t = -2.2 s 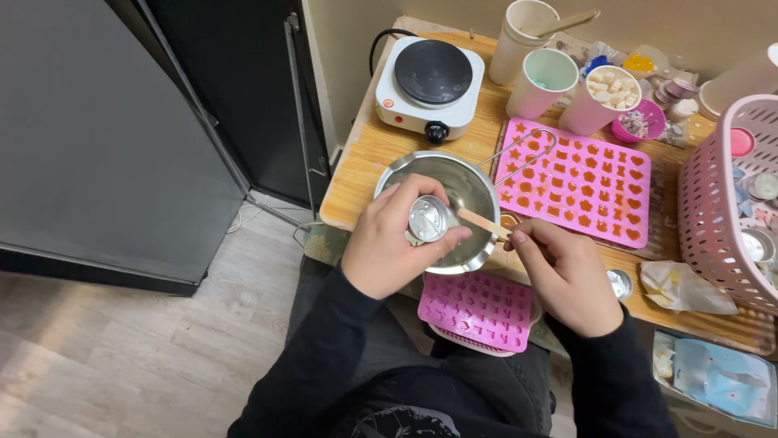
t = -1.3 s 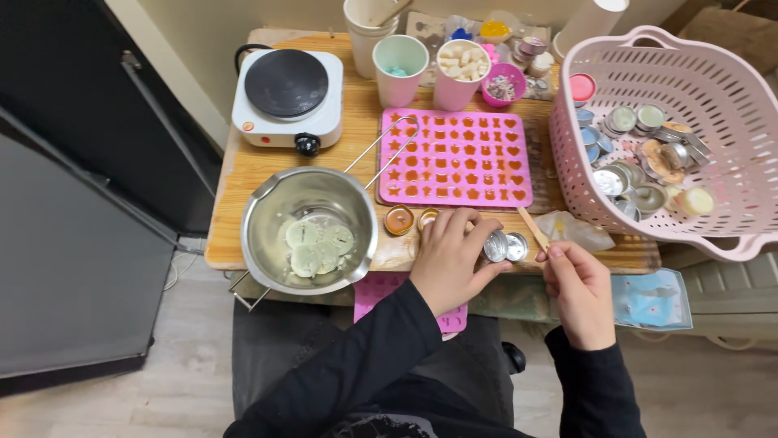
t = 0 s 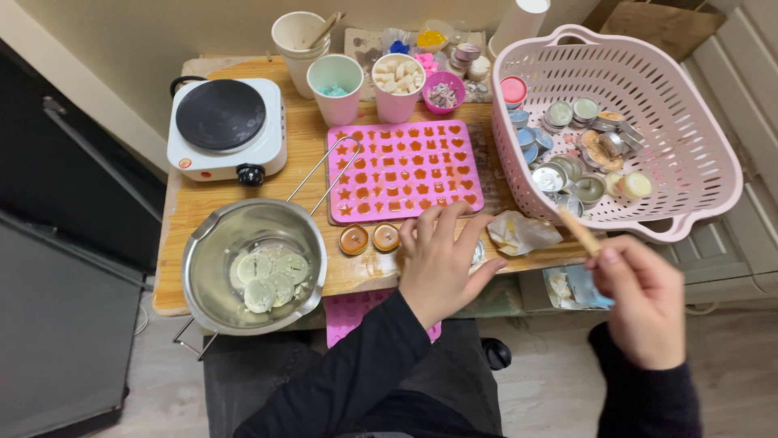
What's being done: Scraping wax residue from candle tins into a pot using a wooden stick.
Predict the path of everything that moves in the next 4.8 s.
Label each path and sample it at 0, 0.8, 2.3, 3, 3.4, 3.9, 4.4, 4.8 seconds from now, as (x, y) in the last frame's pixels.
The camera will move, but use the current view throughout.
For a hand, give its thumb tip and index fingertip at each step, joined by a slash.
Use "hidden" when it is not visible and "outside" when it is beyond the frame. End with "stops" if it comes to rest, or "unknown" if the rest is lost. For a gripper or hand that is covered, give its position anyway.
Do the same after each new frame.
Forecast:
wooden stick: (580, 231) (643, 28) (665, 97) (440, 242) (420, 242) (401, 244) (304, 228) (280, 264)
candle tin with pale green wax: (559, 114) (579, 110) (489, 191) (384, 282) (391, 307) (307, 290) (251, 285) (210, 267)
candle tin with pale green wax: (585, 109) (610, 112) (554, 167) (405, 281) (396, 276) (374, 283) (343, 292) (343, 292)
left hand: (502, 263)/(488, 218) (558, 118)/(565, 105) (500, 219)/(482, 179) (392, 303)/(375, 269) (395, 331)/(380, 288) (311, 317)/(277, 270) (252, 315)/(237, 252) (221, 276)/(186, 251)
right hand: (608, 254)/(592, 264) (602, 117)/(640, 70) (541, 179)/(622, 151) (409, 294)/(438, 265) (400, 292)/(419, 259) (368, 289)/(382, 286) (280, 287)/(302, 277) (303, 282)/(310, 290)

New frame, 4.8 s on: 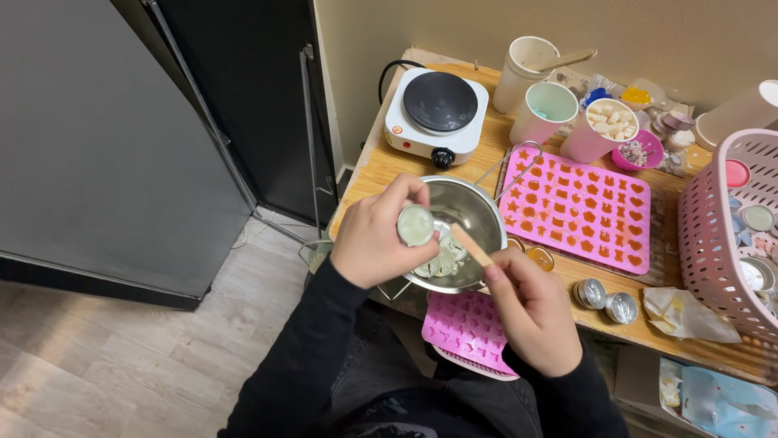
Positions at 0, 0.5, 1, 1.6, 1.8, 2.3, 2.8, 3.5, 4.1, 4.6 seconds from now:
wooden stick: (473, 247) (460, 256) (464, 256) (462, 254) (461, 252) (457, 246) (460, 239) (458, 235) (465, 235) (467, 249)
candle tin with pale green wax: (416, 225) (432, 230) (445, 229) (444, 229) (444, 230) (445, 228) (446, 225) (449, 227) (454, 232) (451, 236)
left hand: (437, 236)/(419, 204) (450, 243)/(443, 223) (457, 242)/(464, 221) (454, 248)/(455, 229) (457, 249)/(456, 230) (460, 252)/(456, 233) (460, 252)/(460, 231) (461, 248)/(463, 232) (472, 254)/(468, 236) (457, 250)/(461, 238)
right hand: (492, 271)/(489, 281) (479, 279)/(477, 265) (480, 278)/(480, 270) (476, 279)/(477, 272) (474, 277)/(475, 268) (466, 270)/(471, 257) (465, 260)/(469, 257) (462, 249)/(471, 253) (478, 253)/(483, 255) (482, 267)/(484, 269)

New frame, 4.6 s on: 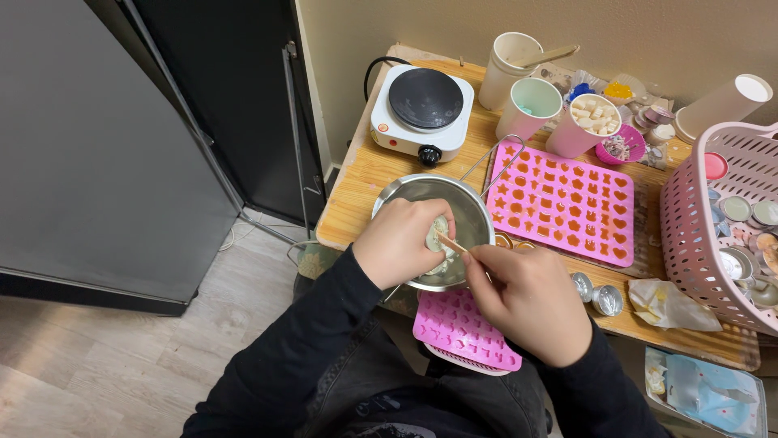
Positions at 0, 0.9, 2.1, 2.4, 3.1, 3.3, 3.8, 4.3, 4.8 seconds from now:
wooden stick: (453, 245) (459, 242) (448, 236) (458, 239) (462, 241) (461, 242) (454, 229) (454, 238) (457, 226)
candle tin with pale green wax: (438, 232) hidden (426, 223) (422, 217) (429, 232) (428, 226) (426, 226) (436, 235) (414, 210)
left hand: (445, 246)/(448, 234) (437, 229)/(438, 221) (415, 223)/(421, 207) (425, 224)/(425, 205) (432, 244)/(417, 227) (426, 236)/(422, 217) (441, 247)/(442, 222) (445, 253)/(447, 231) (421, 227)/(428, 204)
right hand: (469, 262)/(471, 264) (468, 252)/(475, 258) (461, 247)/(468, 252) (466, 254)/(471, 256) (472, 260)/(479, 257) (478, 260)/(483, 256) (476, 242)/(469, 239) (469, 242)/(461, 241) (480, 240)/(479, 235)

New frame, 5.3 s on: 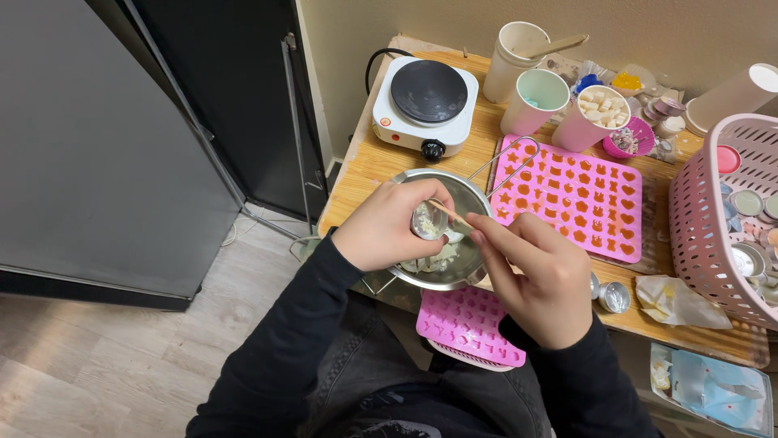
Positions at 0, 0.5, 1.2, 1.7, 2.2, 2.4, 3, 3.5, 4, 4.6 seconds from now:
wooden stick: (451, 214) (453, 226) (459, 215) (463, 214) (461, 219) (461, 216) (460, 210) (465, 213) (476, 214) (467, 222)
candle tin with pale green wax: (428, 220) (427, 218) (431, 222) (432, 212) (433, 212) (437, 214) (437, 211) (437, 211) (441, 220) (443, 226)
right hand: (478, 240)/(473, 216) (476, 256)/(467, 230) (496, 240)/(483, 215) (488, 240)/(479, 218) (489, 240)/(481, 220) (488, 241)/(480, 219) (485, 234)/(482, 218) (492, 238)/(489, 219) (506, 228)/(504, 219) (501, 237)/(503, 220)

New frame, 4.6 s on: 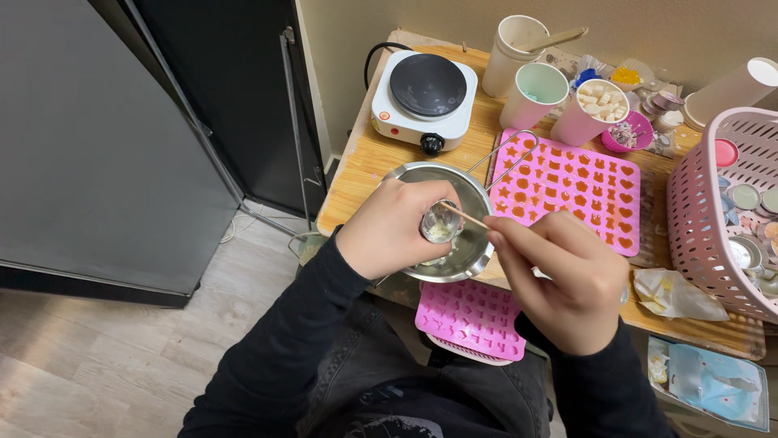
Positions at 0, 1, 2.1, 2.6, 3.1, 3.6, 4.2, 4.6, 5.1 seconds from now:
wooden stick: (466, 217) (451, 220) (447, 222) (447, 231) (455, 220) (456, 223) (454, 217) (462, 223) (458, 224)
left hand: (452, 240)/(452, 214) (450, 240)/(450, 213) (443, 226)/(445, 204) (448, 234)/(447, 206) (430, 221)/(433, 201) (435, 215)/(433, 200) (423, 213)/(428, 195) (424, 204)/(432, 188) (437, 213)/(445, 197)
right hand: (499, 232)/(502, 215) (485, 243)/(479, 221) (495, 246)/(478, 224) (482, 258)/(466, 235) (487, 245)/(475, 223) (478, 242)/(468, 224) (479, 235)/(474, 219) (492, 241)/(482, 226) (481, 239)/(477, 221)

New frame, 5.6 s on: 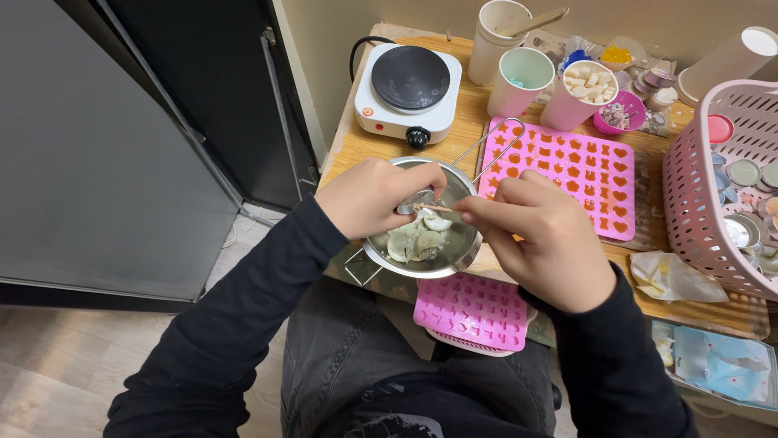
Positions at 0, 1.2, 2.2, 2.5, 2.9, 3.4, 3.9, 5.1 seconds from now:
wooden stick: (440, 208) (435, 210) (438, 217) (452, 213) (435, 216) (410, 215) (409, 235) (474, 230)
candle tin with pale green wax: (416, 202) (417, 202) (426, 210) (412, 209) (422, 206) (353, 191) (341, 216) (350, 232)
left hand: (416, 212)/(431, 190) (415, 215)/(431, 188) (426, 226)/(437, 200) (414, 217)/(427, 192) (413, 216)/(429, 192) (378, 197)/(367, 174) (371, 217)/(349, 200) (378, 237)/(351, 201)
right hand: (472, 221)/(462, 207) (467, 221)/(462, 210) (465, 218)/(458, 213) (482, 218)/(471, 213) (463, 222)/(460, 211) (443, 231)/(434, 212) (443, 254)/(423, 232) (513, 243)/(509, 240)

